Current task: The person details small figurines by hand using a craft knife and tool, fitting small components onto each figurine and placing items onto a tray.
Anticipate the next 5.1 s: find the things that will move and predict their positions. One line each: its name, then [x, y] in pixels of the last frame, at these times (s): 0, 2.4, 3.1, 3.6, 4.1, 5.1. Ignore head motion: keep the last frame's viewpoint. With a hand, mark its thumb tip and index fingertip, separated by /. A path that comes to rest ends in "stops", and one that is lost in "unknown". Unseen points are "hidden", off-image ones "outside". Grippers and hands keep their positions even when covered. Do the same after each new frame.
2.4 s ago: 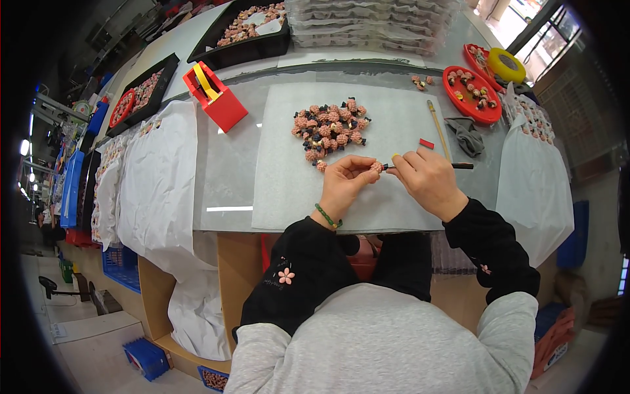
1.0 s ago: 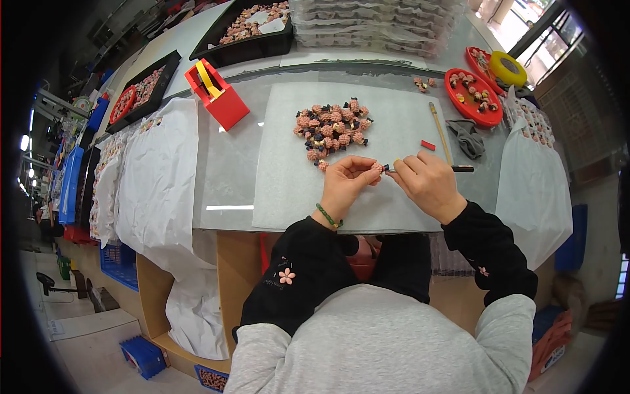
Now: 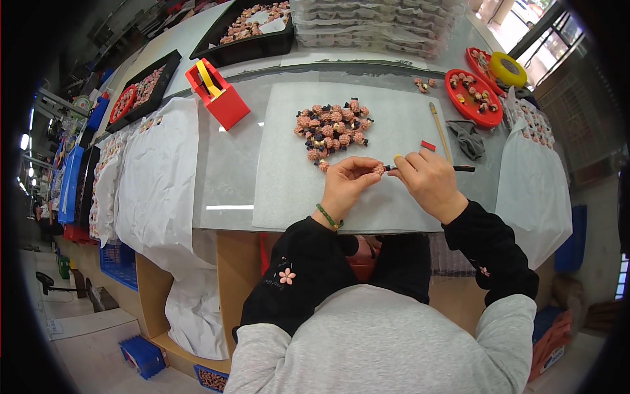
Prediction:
long yellow-handled brush: [443, 136] [443, 136] [442, 136] [451, 130] [422, 185] [436, 157]
right hand: [397, 174]/[402, 163] [401, 168]/[406, 160] [443, 143]/[439, 129] [456, 136]/[451, 113] [408, 173]/[408, 172] [435, 150]/[434, 142]

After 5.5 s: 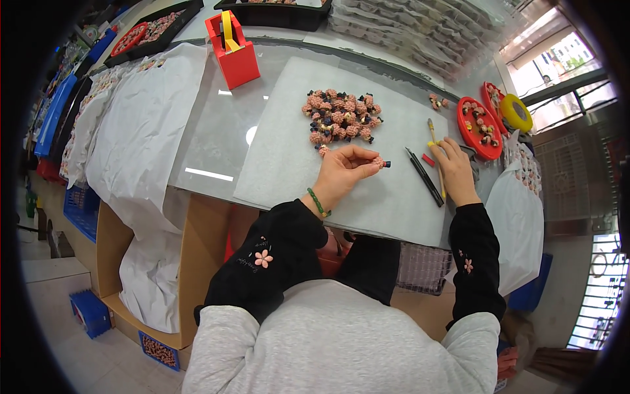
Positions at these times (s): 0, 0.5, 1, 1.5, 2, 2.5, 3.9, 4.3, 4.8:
black craft knife: [425, 176] [423, 174] [427, 171] [421, 188] [419, 188] [400, 190] [423, 185] stops
right hand: [444, 161]/[436, 144] [426, 173]/[426, 160] [424, 177]/[427, 158] [402, 176]/[405, 168] [394, 173]/[402, 167] [387, 178]/[392, 173] [394, 171]/[402, 166] [394, 171]/[402, 167] [394, 173]/[403, 171]

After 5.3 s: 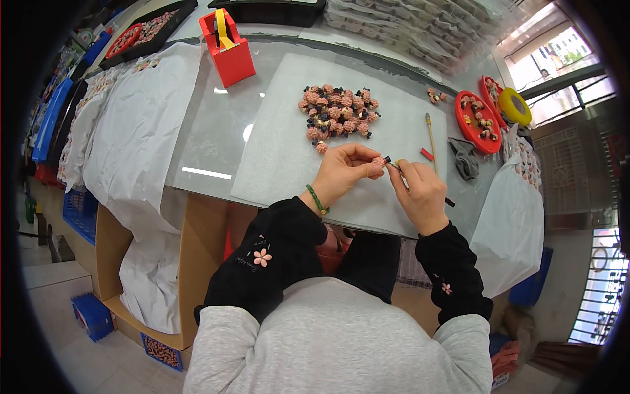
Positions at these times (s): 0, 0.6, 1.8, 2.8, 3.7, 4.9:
small red and gray sanding block: [427, 155] hidden [386, 157] [394, 171] [399, 163] [412, 151]
right hand: [394, 168]/[402, 166] [418, 155]/[419, 144] [389, 164]/[391, 158] [395, 176]/[397, 167] [403, 164]/[408, 159] [383, 172]/[388, 159]

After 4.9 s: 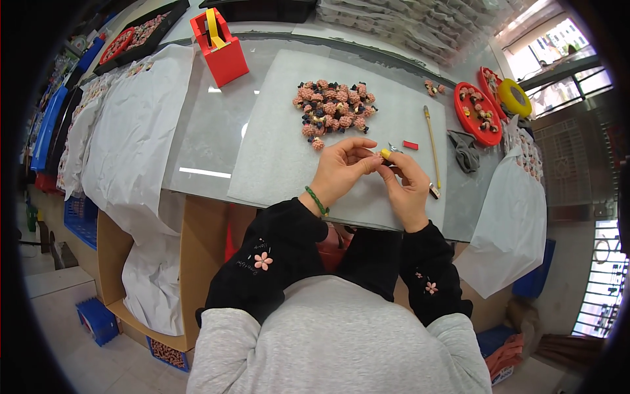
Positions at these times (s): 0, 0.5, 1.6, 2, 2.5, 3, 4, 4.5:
left hand: [377, 162]/[375, 144] outside/[429, 340] [528, 386]/[575, 347] [522, 352]/[528, 361] [380, 152]/[384, 142] [368, 155]/[372, 146] [375, 157]/[377, 146] [379, 165]/[383, 154]
right hand: [381, 168]/[386, 155] [377, 166]/[381, 157] [381, 164]/[383, 154] [384, 165]/[389, 153] [387, 165]/[396, 153] [389, 165]/[398, 152] [410, 172]/[417, 160] [404, 173]/[408, 161]

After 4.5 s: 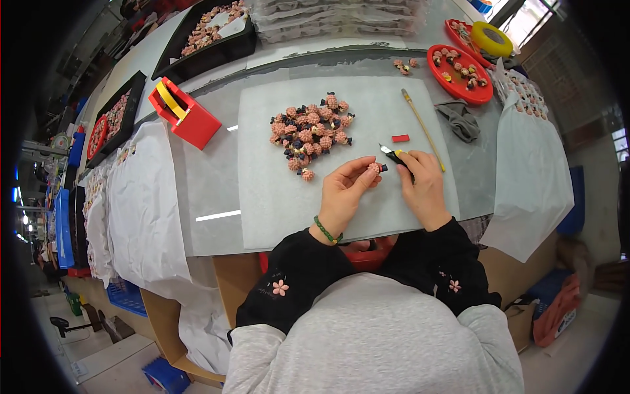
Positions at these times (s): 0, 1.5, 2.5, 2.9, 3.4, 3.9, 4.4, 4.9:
small red and gray sanding block: [401, 138] [385, 166] [379, 183] [390, 170] [392, 170] [403, 127] stops
left hand: [372, 173]/[374, 158] [378, 179]/[376, 164] [373, 177]/[372, 163] [374, 176]/[371, 160] [372, 175]/[369, 160] [364, 180]/[357, 167] [370, 183]/[368, 171] [368, 181]/[364, 171]
right hand: [403, 168]/[403, 155] [389, 171]/[396, 160] [387, 174]/[394, 169] [394, 174]/[401, 169] [396, 172]/[403, 168] [382, 189]/[372, 172] [476, 154]/[482, 138] [560, 136]/[564, 133]

